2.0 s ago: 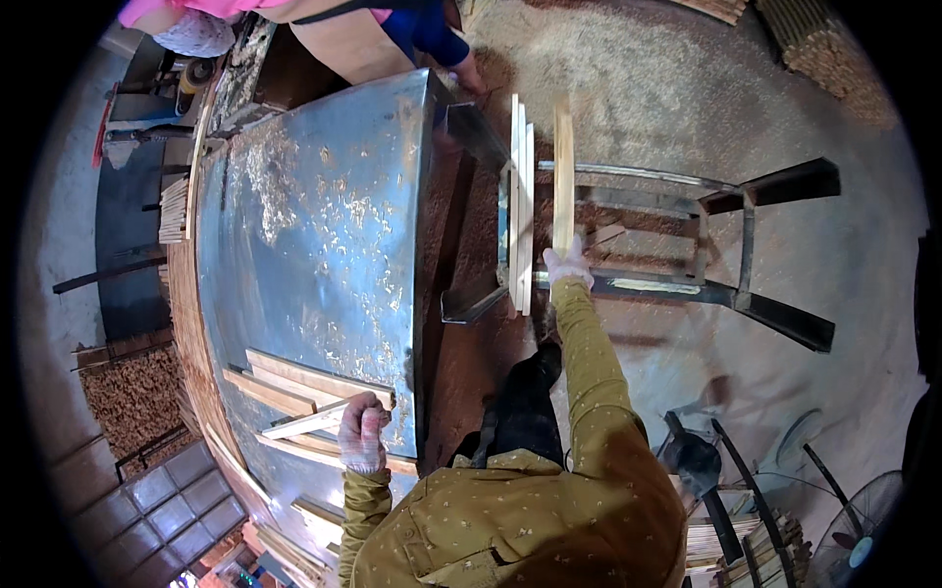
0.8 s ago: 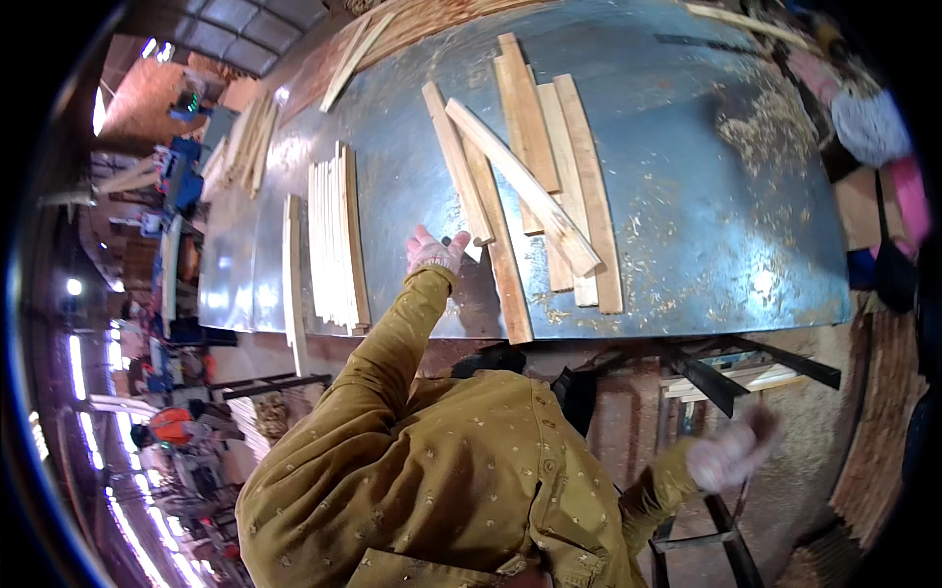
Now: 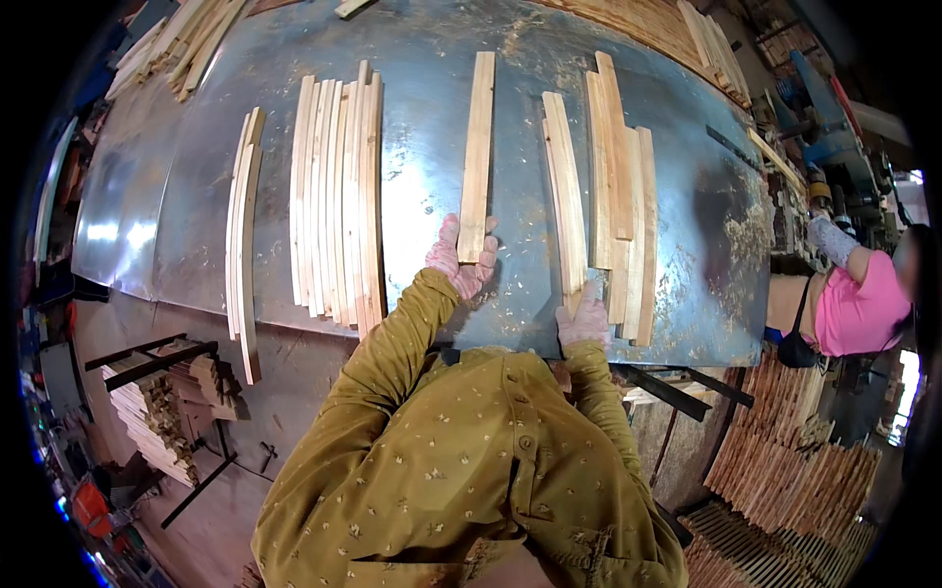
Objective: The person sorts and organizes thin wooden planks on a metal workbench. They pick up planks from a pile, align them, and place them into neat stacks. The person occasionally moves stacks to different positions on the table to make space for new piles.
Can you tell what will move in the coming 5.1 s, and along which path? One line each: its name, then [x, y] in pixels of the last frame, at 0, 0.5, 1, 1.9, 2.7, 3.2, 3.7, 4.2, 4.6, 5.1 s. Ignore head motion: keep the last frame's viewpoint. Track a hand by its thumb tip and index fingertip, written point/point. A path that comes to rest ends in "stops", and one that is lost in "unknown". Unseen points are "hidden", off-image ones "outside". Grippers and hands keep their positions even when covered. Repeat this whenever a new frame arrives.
whitish wooden plank: [477, 154] [399, 141] [255, 218] [268, 226] stops
light tan wooden plank: [561, 194] [564, 187] [544, 165] hidden hidden hidden hidden hidden hidden hidden
orange-brown knotty wooden plank: [575, 203] [575, 203] [575, 203] [557, 201] [391, 193] [391, 193] [391, 193] hidden hidden hidden
pair of orange-tan wooden planks: [611, 154] [611, 154] [611, 154] [611, 154] [604, 180] [584, 192] [476, 172] [387, 193] [396, 195] [396, 195]
pale cream wooden plank: [618, 257] [618, 257] [618, 257] [618, 257] [618, 257] [618, 257] [618, 257] [618, 257] [618, 257] [555, 202]
pair of golden wooden planks: [640, 235] [640, 235] [640, 235] [640, 235] [640, 235] [640, 235] [640, 235] [636, 230] [661, 230] [637, 206]
left hand: [450, 215]/[491, 223] [392, 252]/[383, 243] [258, 332]/[235, 323] [524, 260]/[531, 270] [467, 254]/[439, 227] [573, 255]/[569, 262] [479, 261]/[454, 260] [413, 292]/[368, 279] [557, 267]/[546, 271] [556, 265]/[556, 264]
right hand: [562, 312]/[597, 281] [576, 254]/[589, 238] [536, 249]/[531, 239] [571, 218]/[606, 205] [612, 241]/[605, 221] [564, 298]/[594, 255] [626, 302]/[664, 284] [592, 318]/[637, 285] [660, 302]/[621, 280] [610, 300]/[621, 278]

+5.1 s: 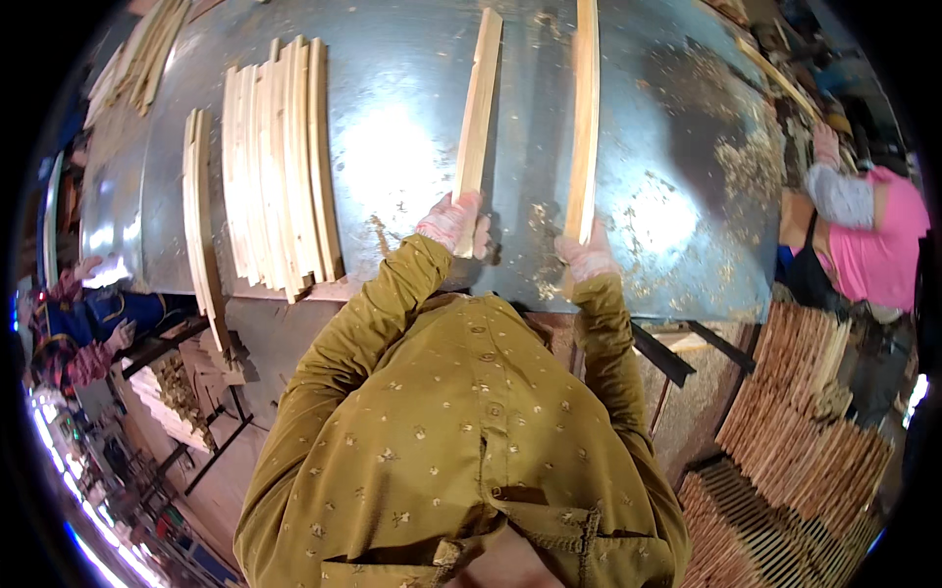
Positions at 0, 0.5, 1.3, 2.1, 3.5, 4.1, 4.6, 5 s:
pale cream wooden plank: [477, 132] [350, 130] [332, 145] [332, 145] hidden hidden hidden hidden
pair of golden wooden planks: [584, 125] [534, 105] [459, 83] [178, 68] hidden hidden hidden hidden
left hand: [476, 202]/[482, 200] [375, 213]/[344, 201] [455, 192]/[472, 189] [196, 114]/[184, 127] [311, 74]/[294, 59] [504, 216]/[501, 171] [618, 236]/[629, 199] [623, 247]/[636, 215]
right hand: [560, 236]/[577, 210] [535, 226]/[563, 194] [485, 154]/[492, 134] [472, 169]/[476, 159] [448, 166]/[471, 149] [527, 275]/[544, 250] [675, 350]/[694, 351] [665, 344]/[669, 344]

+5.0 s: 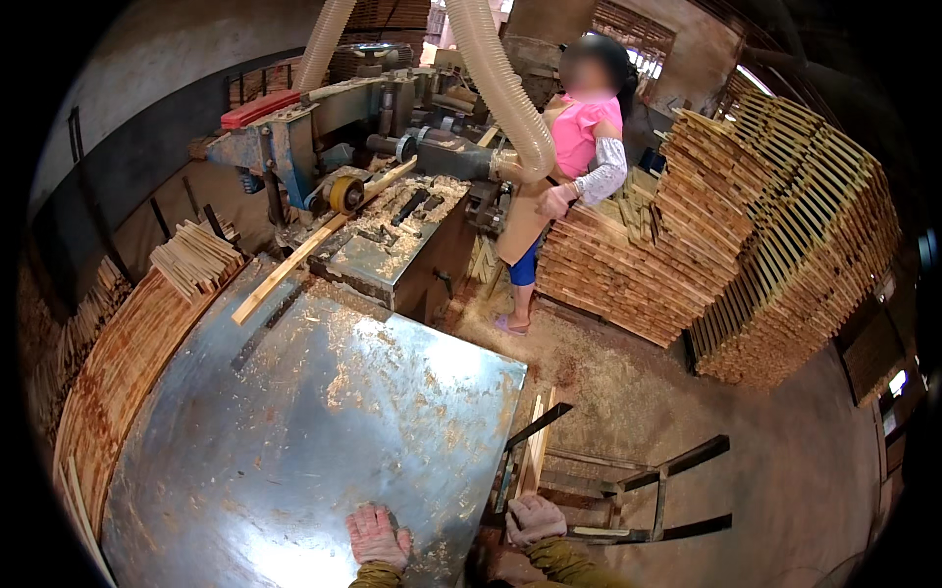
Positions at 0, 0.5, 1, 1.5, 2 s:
left hand: [404, 533]/[380, 510] [392, 538]/[366, 511] [361, 528]/[342, 501] [388, 512]/[370, 492] [598, 532]/[599, 519]
right hand: [508, 517]/[514, 506] [494, 528]/[489, 515] [489, 514]/[498, 491] [638, 575]/[640, 567] [658, 577]/[656, 569]

